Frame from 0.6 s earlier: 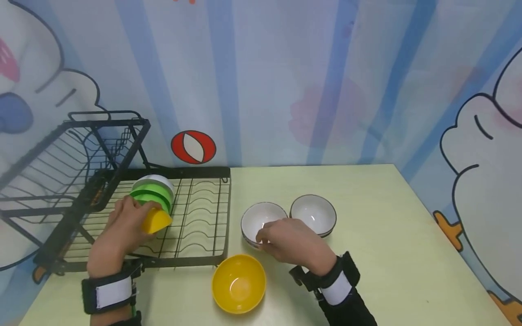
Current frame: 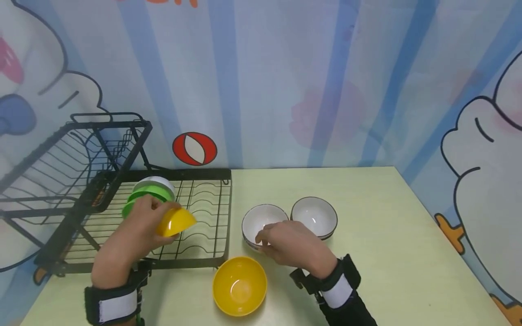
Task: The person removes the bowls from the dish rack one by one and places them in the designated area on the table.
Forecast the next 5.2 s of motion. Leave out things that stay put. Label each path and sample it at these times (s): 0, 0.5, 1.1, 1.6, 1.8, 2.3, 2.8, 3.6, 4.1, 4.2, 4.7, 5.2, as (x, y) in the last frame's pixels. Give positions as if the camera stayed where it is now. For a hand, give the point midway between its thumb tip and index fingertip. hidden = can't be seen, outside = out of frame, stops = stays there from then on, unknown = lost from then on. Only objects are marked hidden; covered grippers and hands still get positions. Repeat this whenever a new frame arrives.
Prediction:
yellow plastic bowl: (175, 222) (189, 221) (214, 222) (223, 225) (226, 226) (232, 228) (236, 237) (245, 247) (251, 254) (250, 256) (249, 265) (250, 269)
left hand: (184, 219) (197, 218) (217, 220) (224, 222) (226, 223) (232, 225) (236, 226) (234, 230) (225, 223) (224, 222) (215, 217) (213, 216)
right hand: (258, 241) (256, 235) (250, 228) (249, 227) (249, 226) (252, 222) (254, 222) (261, 222) (262, 224) (261, 225) (255, 231) (255, 235)

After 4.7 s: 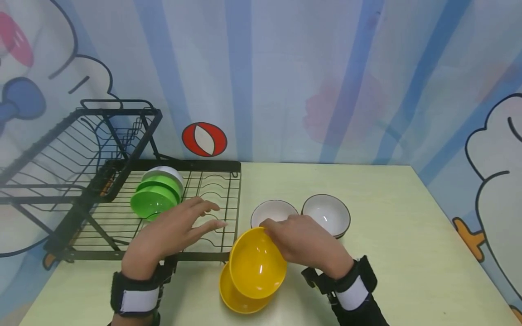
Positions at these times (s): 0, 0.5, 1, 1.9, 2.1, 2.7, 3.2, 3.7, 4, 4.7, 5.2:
yellow plastic bowl: (258, 263) (258, 267) (259, 273) (257, 279) (257, 279) (256, 280) (256, 280) (253, 281) (251, 282) (247, 285) (245, 287)
right hand: (264, 228) (264, 232) (262, 238) (260, 245) (260, 245) (260, 246) (260, 246) (260, 249) (259, 249) (255, 252) (254, 252)

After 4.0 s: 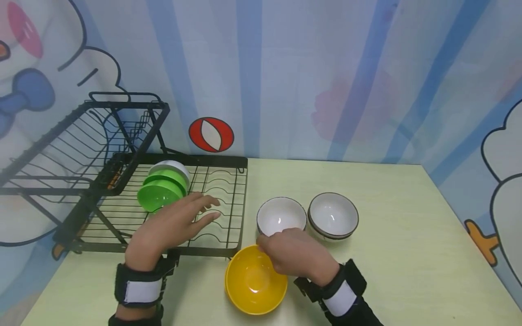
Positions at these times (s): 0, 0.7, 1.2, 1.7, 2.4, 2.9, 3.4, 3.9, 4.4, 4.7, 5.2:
yellow plastic bowl: (257, 280) (252, 282) (250, 284) stops
left hand: (222, 208) (221, 208) (222, 208) (219, 207) (218, 205) (212, 202) (205, 201) (193, 199) (189, 196) (186, 195) (184, 195)
right hand: (265, 246) (261, 249) (260, 249) (258, 250) (258, 248) (260, 246) (264, 244) (267, 244) (273, 241) (277, 240) (278, 240)

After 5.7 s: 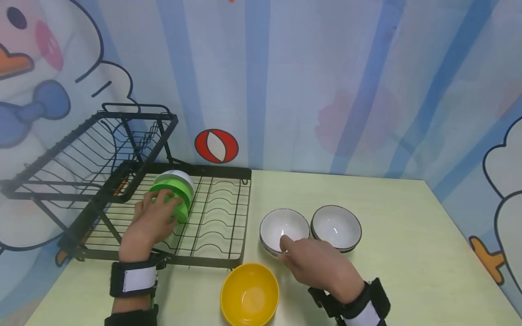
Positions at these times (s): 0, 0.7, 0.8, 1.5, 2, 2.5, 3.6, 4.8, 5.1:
green plastic bowl: (171, 204) (172, 206) (172, 205) (172, 210) (172, 210) (172, 211) (174, 207) (194, 207) (201, 209)
left hand: (185, 206) (183, 210) (183, 210) (181, 212) (181, 213) (181, 215) (176, 208) (197, 207) (203, 208)

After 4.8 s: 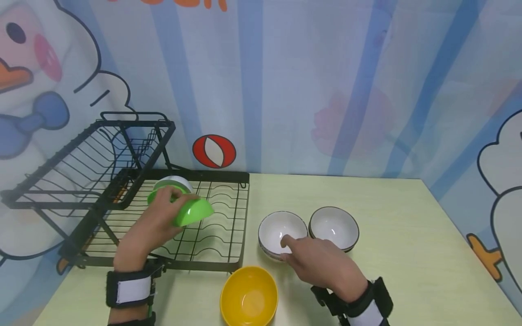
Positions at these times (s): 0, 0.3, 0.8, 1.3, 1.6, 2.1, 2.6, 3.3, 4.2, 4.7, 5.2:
green plastic bowl: (193, 212) (199, 213) (206, 215) (220, 218) (229, 221) (244, 226) (255, 233) (268, 241) (277, 251) (278, 253) (287, 262)
left hand: (195, 212) (202, 213) (208, 215) (220, 219) (227, 220) (240, 226) (249, 232) (265, 235) (273, 235) stops
right hand: (280, 246) (280, 243) (281, 242) (281, 240) (281, 239) (282, 236) (283, 235) (291, 233) (297, 231) (299, 233) (307, 238)

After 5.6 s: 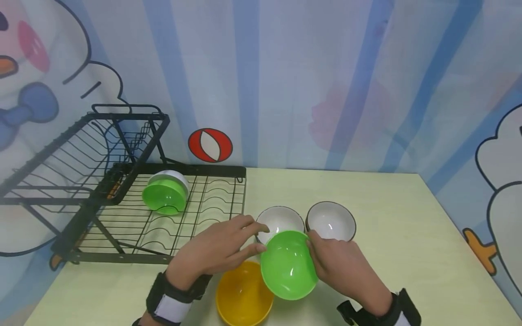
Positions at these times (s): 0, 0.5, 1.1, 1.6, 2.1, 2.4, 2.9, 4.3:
green plastic bowl: (290, 264) (300, 274) (307, 286) (310, 289) (308, 291) (306, 291) (302, 290) (296, 296)
left hand: (265, 233) (264, 232) (263, 233) (262, 232) (262, 232) (262, 232) (260, 231) (233, 209)
right hand: (305, 241) (315, 252) (320, 262) (323, 267) (321, 270) (318, 270) (315, 269) (291, 257)

